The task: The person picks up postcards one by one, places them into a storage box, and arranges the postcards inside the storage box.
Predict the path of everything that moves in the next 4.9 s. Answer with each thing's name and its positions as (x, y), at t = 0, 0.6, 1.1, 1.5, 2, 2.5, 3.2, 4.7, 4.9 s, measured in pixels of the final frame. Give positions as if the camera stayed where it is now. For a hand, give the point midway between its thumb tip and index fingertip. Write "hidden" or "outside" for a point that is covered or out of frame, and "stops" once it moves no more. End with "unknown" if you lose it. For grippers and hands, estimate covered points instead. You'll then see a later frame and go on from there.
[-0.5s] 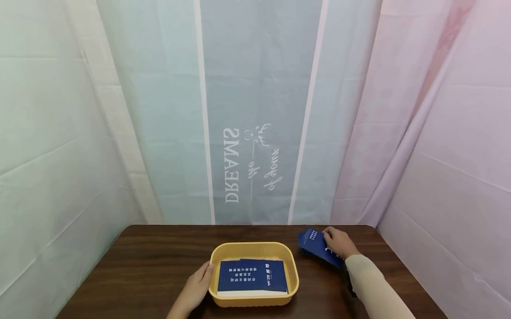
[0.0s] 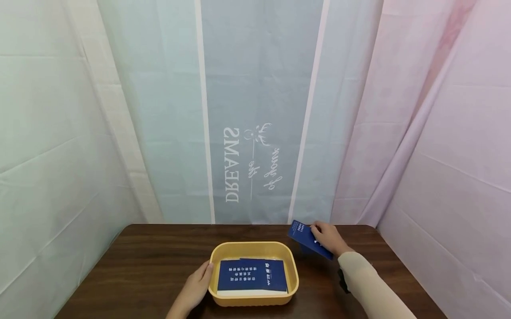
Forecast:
blue postcard with four large white characters: (311, 240) (278, 244) (256, 257) (252, 269) (246, 278) stops
right hand: (315, 231) (283, 232) (261, 245) (252, 257) (247, 270) (249, 279) (248, 281) (312, 238) (317, 240)

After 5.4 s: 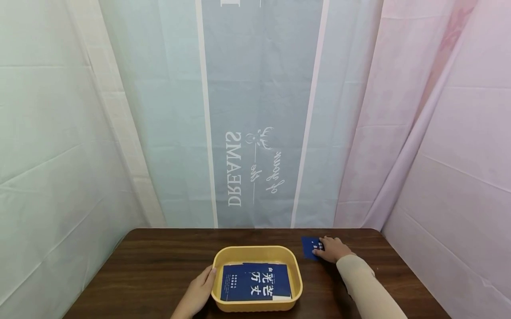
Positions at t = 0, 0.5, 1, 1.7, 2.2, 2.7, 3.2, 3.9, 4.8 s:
blue postcard with three lines of small white text: (324, 249) (327, 260) (327, 261) (325, 255) (313, 241) (288, 242) (272, 257) (268, 281) (267, 284)
right hand: (322, 249) (329, 259) (328, 259) (332, 244) (322, 229) (294, 231) (275, 247) (270, 278) (269, 284)

